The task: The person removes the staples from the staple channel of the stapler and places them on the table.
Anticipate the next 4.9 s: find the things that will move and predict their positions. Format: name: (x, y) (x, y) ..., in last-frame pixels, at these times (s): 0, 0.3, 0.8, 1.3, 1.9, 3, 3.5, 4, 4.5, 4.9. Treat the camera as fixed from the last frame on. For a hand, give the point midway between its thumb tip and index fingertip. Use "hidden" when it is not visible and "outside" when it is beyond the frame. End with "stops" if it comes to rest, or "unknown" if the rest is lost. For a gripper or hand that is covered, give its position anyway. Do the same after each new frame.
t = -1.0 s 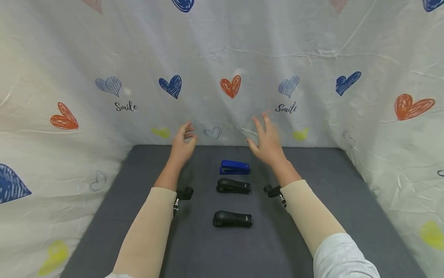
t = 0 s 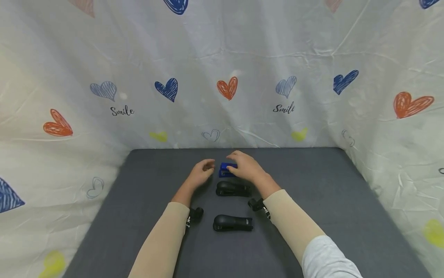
blue stapler: (228, 170) (226, 169) (224, 169) (225, 168) (230, 171) (241, 173) (242, 173) (245, 172) stops
left hand: (212, 164) (217, 170) (220, 173) stops
right hand: (225, 163) (223, 167) (222, 168) (222, 167) (227, 161) (244, 155) (251, 155) (260, 158) (267, 161) (269, 163)

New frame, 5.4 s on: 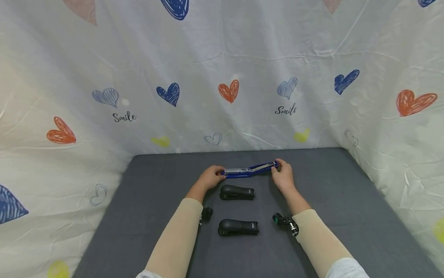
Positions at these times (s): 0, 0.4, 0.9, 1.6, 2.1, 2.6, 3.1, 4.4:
blue stapler: (249, 173) (248, 173) (247, 174) (242, 175) (241, 175) (240, 175) (237, 175) (234, 175)
right hand: (274, 163) (272, 157) (260, 155) (239, 167) (240, 170) (240, 171) (237, 172) (233, 171)

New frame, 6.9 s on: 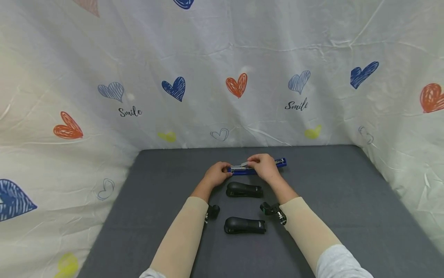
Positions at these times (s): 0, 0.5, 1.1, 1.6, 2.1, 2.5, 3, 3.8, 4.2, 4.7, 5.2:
silver staple strip: (245, 164) (251, 159) (267, 156) (278, 157) (289, 158) (295, 159) (296, 167) (293, 169) stops
right hand: (247, 161) (254, 157) (270, 155) (281, 156) (292, 157) (299, 159) (300, 165) (297, 167) (297, 167) (295, 160) (281, 149)

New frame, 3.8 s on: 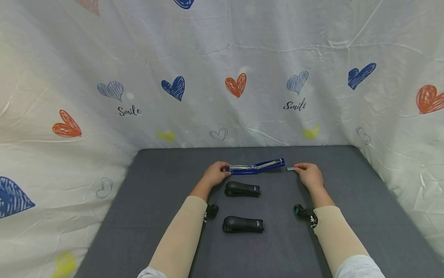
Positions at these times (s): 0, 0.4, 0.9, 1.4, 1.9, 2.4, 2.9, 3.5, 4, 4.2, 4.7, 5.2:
blue stapler: (255, 169) (256, 169) (255, 169) (255, 169) (255, 169) (251, 171) (243, 172) (241, 172) (242, 172) (241, 172) (243, 172) (246, 171)
right hand: (295, 167) (295, 167) (294, 160) (280, 149) (262, 152) (244, 159) (238, 166) (237, 167) (235, 165) (234, 163) (236, 162) (240, 159)

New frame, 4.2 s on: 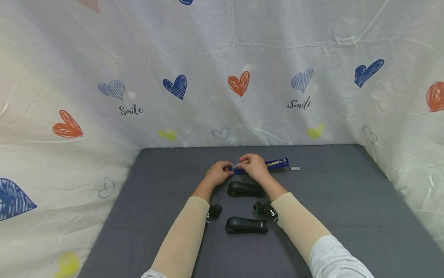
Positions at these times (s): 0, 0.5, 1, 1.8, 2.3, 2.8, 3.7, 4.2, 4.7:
blue stapler: (244, 172) (246, 172) (250, 171) (257, 170) stops
silver staple strip: (237, 165) (237, 164) (240, 161) (255, 157) (268, 152) (284, 152) (307, 163) (307, 167) (308, 168)
right hand: (237, 163) (239, 162) (243, 159) (258, 155) (272, 151) (288, 150) (312, 162) (312, 165) (313, 167)

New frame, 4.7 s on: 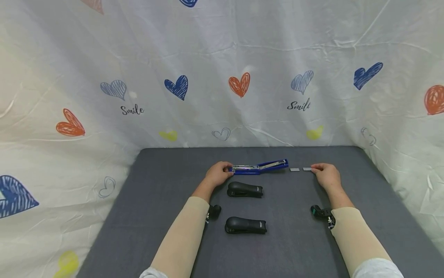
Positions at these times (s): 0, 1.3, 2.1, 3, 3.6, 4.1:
black stapler: (245, 189) (245, 189) (245, 189) (236, 189) (236, 189) (245, 190)
left hand: (231, 169) (230, 168) (228, 166) (230, 191) stops
right hand: (312, 168) (280, 157) (235, 183) (233, 188) (232, 189) (245, 179)

